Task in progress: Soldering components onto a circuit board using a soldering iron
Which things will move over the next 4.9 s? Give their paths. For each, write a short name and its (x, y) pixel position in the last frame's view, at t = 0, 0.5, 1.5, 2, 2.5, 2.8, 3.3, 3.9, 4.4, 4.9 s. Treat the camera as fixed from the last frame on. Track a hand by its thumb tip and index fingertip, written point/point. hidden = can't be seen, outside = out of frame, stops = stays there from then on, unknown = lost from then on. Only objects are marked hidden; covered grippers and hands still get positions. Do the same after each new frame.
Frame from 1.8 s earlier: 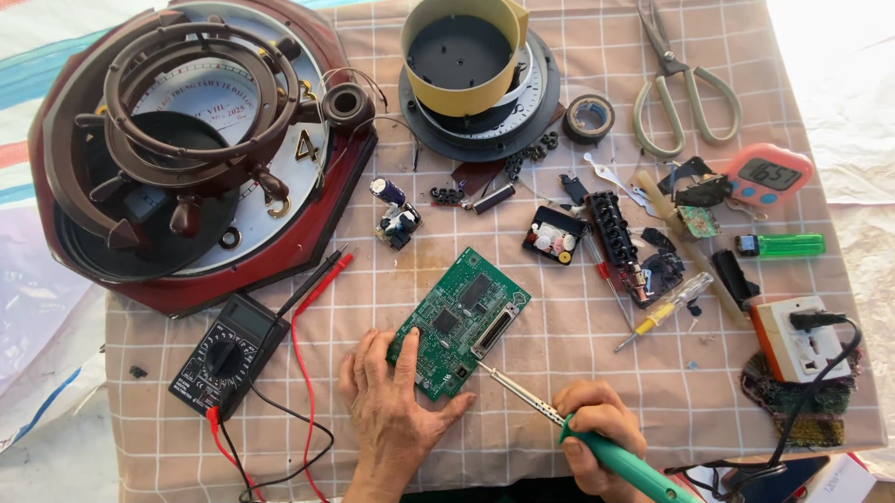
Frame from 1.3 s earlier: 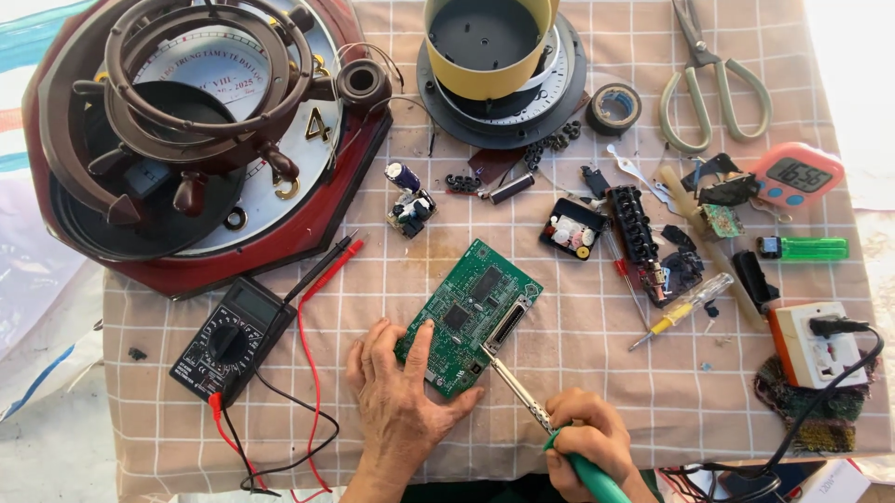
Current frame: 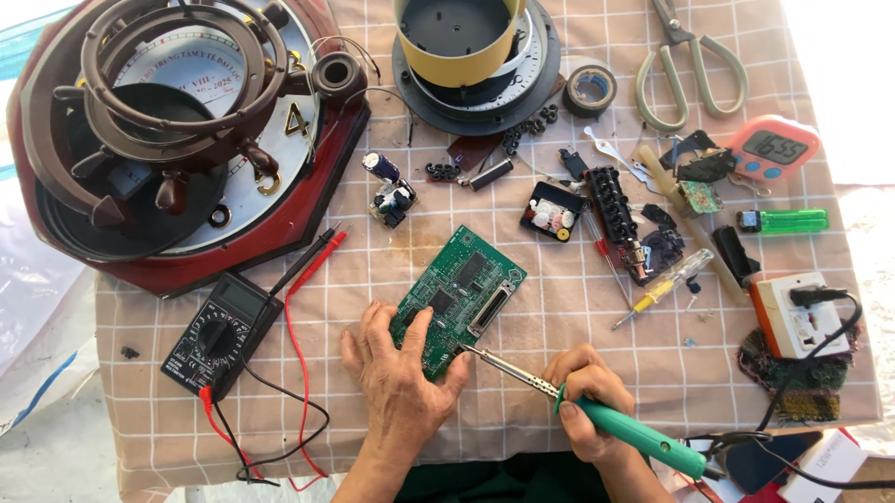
green-handled soldering iron: (587, 409) (599, 417) (578, 416) (566, 416) (565, 415) (568, 417) (555, 395) (554, 392) (546, 401) (538, 400)
left hand: (467, 355)/(429, 316) (454, 378)/(420, 321) (442, 371)/(405, 324) stops
right hand: (563, 402)/(569, 406) (573, 411)/(575, 411) (558, 417)/(559, 414) (543, 417)/(548, 415) (543, 413)/(548, 414) (549, 418)/(552, 414) (536, 396)/(540, 386) (536, 393)/(541, 387) (529, 399)/(533, 396) (518, 400)/(519, 394)

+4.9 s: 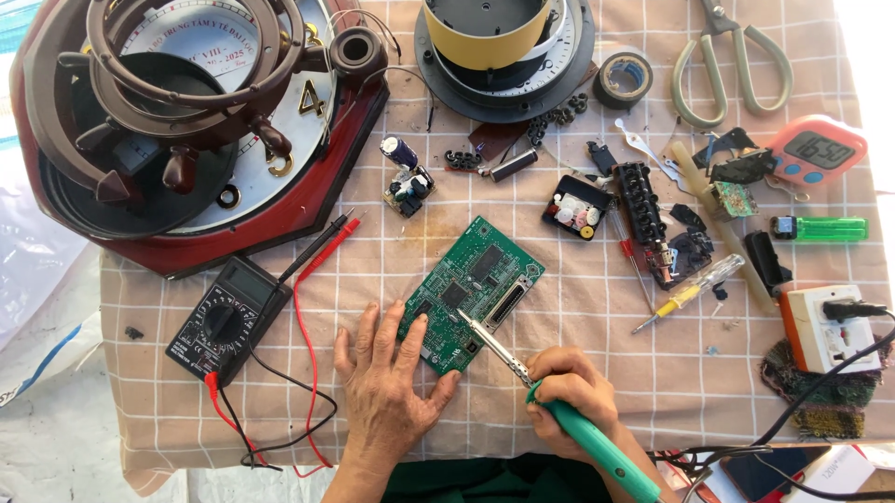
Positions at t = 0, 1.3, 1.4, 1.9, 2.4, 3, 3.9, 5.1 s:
right hand: (535, 406)/(536, 398) (528, 408)/(531, 395) (526, 408)/(530, 396) (564, 412)/(544, 382) (539, 396)/(549, 384) (544, 414)/(553, 398) (554, 435)/(547, 418) (561, 422)/(549, 409)

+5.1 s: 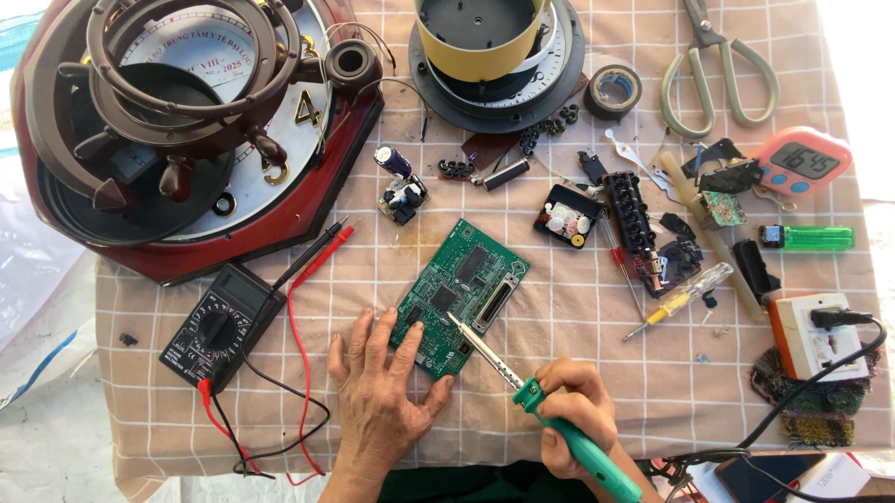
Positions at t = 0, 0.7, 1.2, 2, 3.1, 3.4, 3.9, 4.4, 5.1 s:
green-handled soldering iron: (543, 411) (539, 410) (522, 406) (515, 406) (533, 412) (530, 411) (537, 408) (559, 414) (550, 404)
left hand: (451, 375)/(419, 328) (453, 372)/(384, 315) stops
right hand: (551, 428)/(540, 415) (552, 431)/(540, 417) (528, 426)/(519, 413) (522, 425)/(517, 414) (539, 427)/(537, 419) (539, 424)/(536, 416) (544, 420)/(543, 413) (570, 423)/(566, 417) (560, 409)/(556, 405)

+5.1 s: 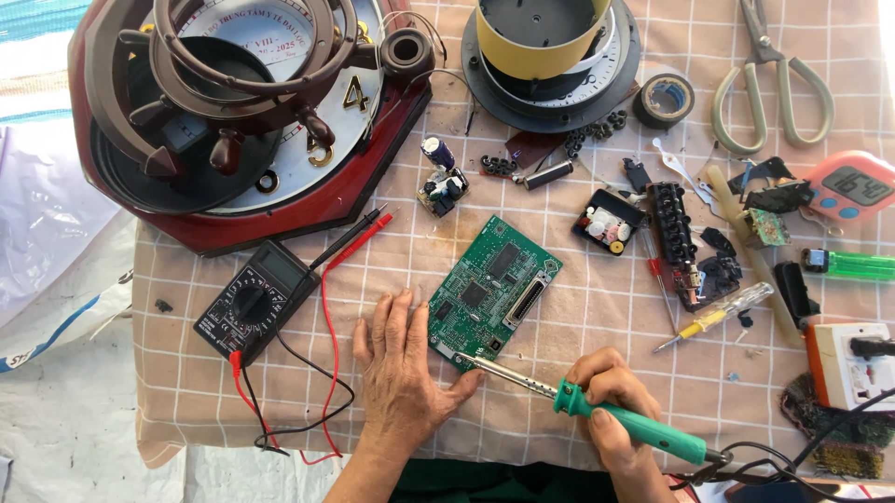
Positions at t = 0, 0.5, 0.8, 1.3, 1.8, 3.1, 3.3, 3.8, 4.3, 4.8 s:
green-handled soldering iron: (585, 407) (595, 418) (590, 419) (588, 422) (592, 402) (550, 407) stops
right hand: (596, 413)/(589, 408) (607, 428)/(598, 424) (601, 427)/(593, 425) (604, 427)/(592, 424) (607, 422)/(604, 410) (564, 428)/(555, 415) (561, 430)/(552, 417) (559, 429)/(552, 420) (564, 419)/(560, 412) (561, 421)/(557, 414)

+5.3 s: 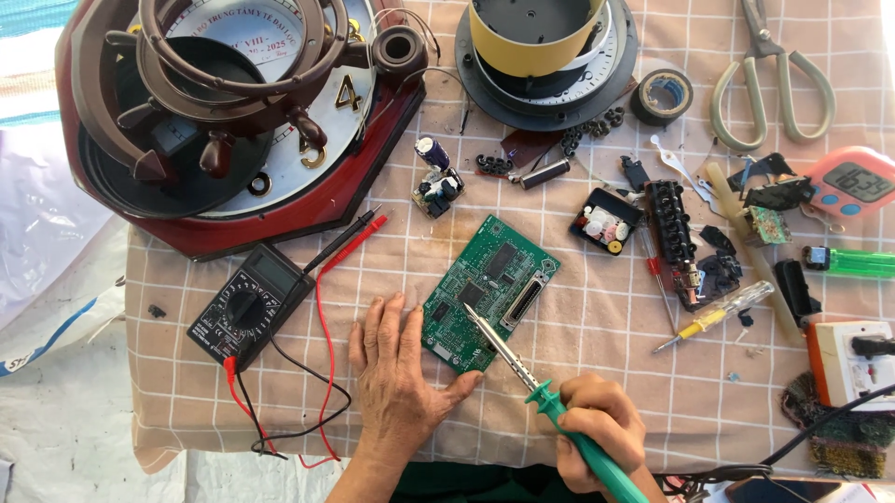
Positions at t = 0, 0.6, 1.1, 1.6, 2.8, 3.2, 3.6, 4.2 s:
green-handled soldering iron: (554, 408) (570, 411) (574, 408) (575, 412) (572, 425) (578, 421) (627, 423) (636, 408)
large green circuit board: (488, 293) (488, 294) (487, 293) (487, 294) (482, 297) (482, 300) (490, 314) (501, 298)
left hand: (481, 372)/(416, 311) (481, 373)/(416, 310) (481, 373)/(417, 309) (480, 373)/(416, 310) (476, 374)/(412, 313) (468, 378)/(414, 319) (454, 390)/(421, 317) (518, 362)/(472, 280)
right hand: (565, 428)/(563, 423) (585, 441)/(583, 428) (588, 436)/(587, 427) (588, 445)/(586, 434) (585, 462)/(572, 420) (581, 437)/(582, 423) (643, 435)/(628, 408) (649, 420)/(640, 400)

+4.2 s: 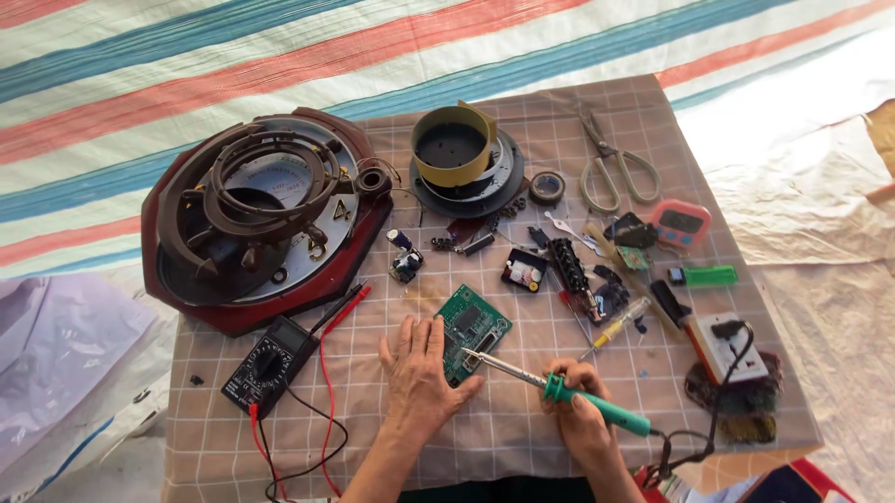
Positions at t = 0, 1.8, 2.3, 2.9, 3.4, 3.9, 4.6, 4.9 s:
green-handled soldering iron: (565, 393) (581, 378) (584, 356) (572, 351) (572, 350) (595, 358) stops
large green circuit board: (461, 333) (454, 359) stops
right hand: (573, 398)/(568, 388) (592, 391)/(589, 377) (595, 376)/(594, 350) (579, 369)/(579, 351) (576, 368)/(576, 350) (602, 365)/(594, 354) (607, 355)/(597, 349) (606, 353)/(598, 349)

